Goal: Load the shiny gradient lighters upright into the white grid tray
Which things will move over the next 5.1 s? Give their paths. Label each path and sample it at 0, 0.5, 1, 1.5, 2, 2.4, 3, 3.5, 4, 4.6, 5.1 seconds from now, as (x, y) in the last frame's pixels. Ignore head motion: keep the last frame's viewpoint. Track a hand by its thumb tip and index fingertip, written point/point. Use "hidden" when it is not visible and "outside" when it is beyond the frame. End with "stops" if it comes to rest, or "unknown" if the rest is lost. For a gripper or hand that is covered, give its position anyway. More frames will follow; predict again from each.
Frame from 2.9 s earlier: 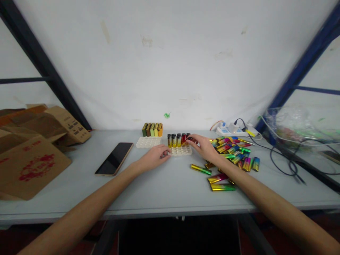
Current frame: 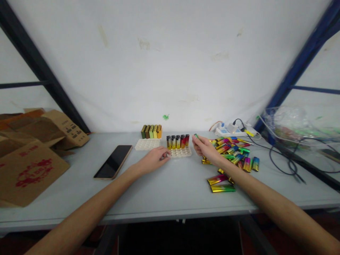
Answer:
green-gold gradient lighter: (196, 137) (199, 140) (194, 144) (189, 144) (187, 142) stops
blue-gold gradient lighter: hidden hidden hidden hidden hidden (211, 147) (210, 146) (194, 136) (188, 143) (194, 143) (195, 145)
right hand: (192, 137)/(197, 145) (194, 139)/(201, 148) (191, 140)/(197, 146) (189, 144)/(190, 145) (190, 140)/(189, 137) (206, 154)/(206, 152) (202, 151)/(203, 150) (199, 137)/(202, 138) (188, 147)/(186, 147) (186, 144)/(190, 150) (189, 145)/(196, 153)

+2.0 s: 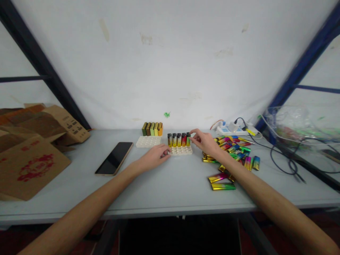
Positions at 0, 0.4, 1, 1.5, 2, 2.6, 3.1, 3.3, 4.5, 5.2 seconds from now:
blue-gold gradient lighter: hidden (212, 146) (210, 145) (195, 134) (189, 141) (195, 141) (196, 143) (195, 143) (170, 143) (170, 141)
right hand: (191, 138)/(190, 135) (207, 152)/(207, 150) (203, 149)/(203, 148) (200, 135)/(203, 136) (189, 145)/(187, 145) (187, 142)/(191, 148) (190, 143)/(196, 151) (191, 144)/(196, 151) (172, 144)/(171, 143) (185, 134)/(186, 135)

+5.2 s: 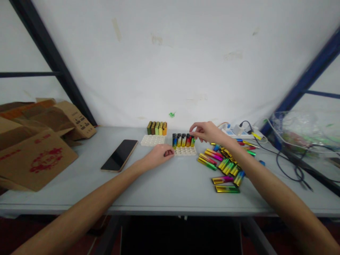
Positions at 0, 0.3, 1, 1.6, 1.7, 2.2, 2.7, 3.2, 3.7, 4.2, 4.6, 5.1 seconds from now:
red-gold gradient lighter: hidden (212, 149) (205, 141) (203, 141) (203, 139) (202, 143) (200, 146) (194, 145) (181, 144) stops
right hand: (191, 135)/(191, 135) (205, 154)/(206, 151) (202, 138)/(200, 142) (200, 135)/(199, 143) (200, 135)/(201, 144) (200, 133)/(203, 148) (196, 138)/(200, 150) (190, 145)/(189, 146) (182, 146)/(182, 144) (178, 141)/(177, 138) (180, 139)/(178, 141) (181, 138)/(177, 133)

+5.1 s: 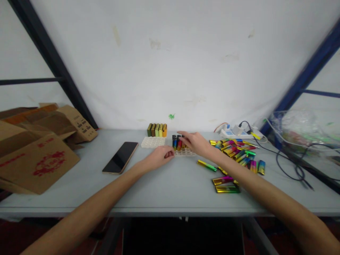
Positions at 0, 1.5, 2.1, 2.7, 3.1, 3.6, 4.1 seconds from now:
red-gold gradient lighter: hidden (198, 140) (203, 141) (207, 143) (200, 145) (189, 145) (184, 143)
right hand: (181, 139)/(177, 134) (197, 143)/(201, 143) (194, 142)/(194, 145) (198, 144)/(204, 150) (193, 144)/(193, 149) (189, 146)/(186, 143) (184, 143)/(181, 139)

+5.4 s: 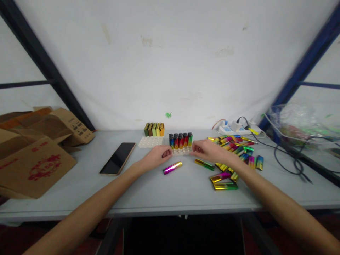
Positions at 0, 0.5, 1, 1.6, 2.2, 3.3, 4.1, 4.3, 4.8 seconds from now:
magenta-gold gradient lighter: (173, 168) (165, 175) (181, 144) (184, 142) (192, 144) (193, 144) (190, 141) stops
right hand: (190, 153)/(193, 153) (170, 176)/(168, 173) (185, 153)/(186, 149) (185, 152)/(182, 147) (189, 150)/(191, 149) (193, 135)/(187, 142) (191, 140)/(190, 140) (190, 143)/(190, 141) (191, 139)/(193, 143)

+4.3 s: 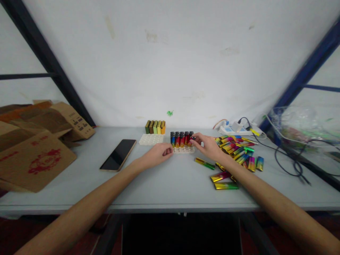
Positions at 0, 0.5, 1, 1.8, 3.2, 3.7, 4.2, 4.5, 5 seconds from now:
green-gold gradient lighter: (205, 164) (205, 164) (205, 164) (205, 164) (205, 164) (205, 164) (195, 146) (195, 143) (195, 141)
right hand: (191, 142)/(191, 139) (192, 137)/(194, 142) (191, 138)/(191, 133) (186, 139)/(194, 139) (183, 139)/(186, 136) (200, 159)/(202, 156) (193, 149)/(190, 148) (191, 146)/(193, 146) (190, 139)/(194, 145)

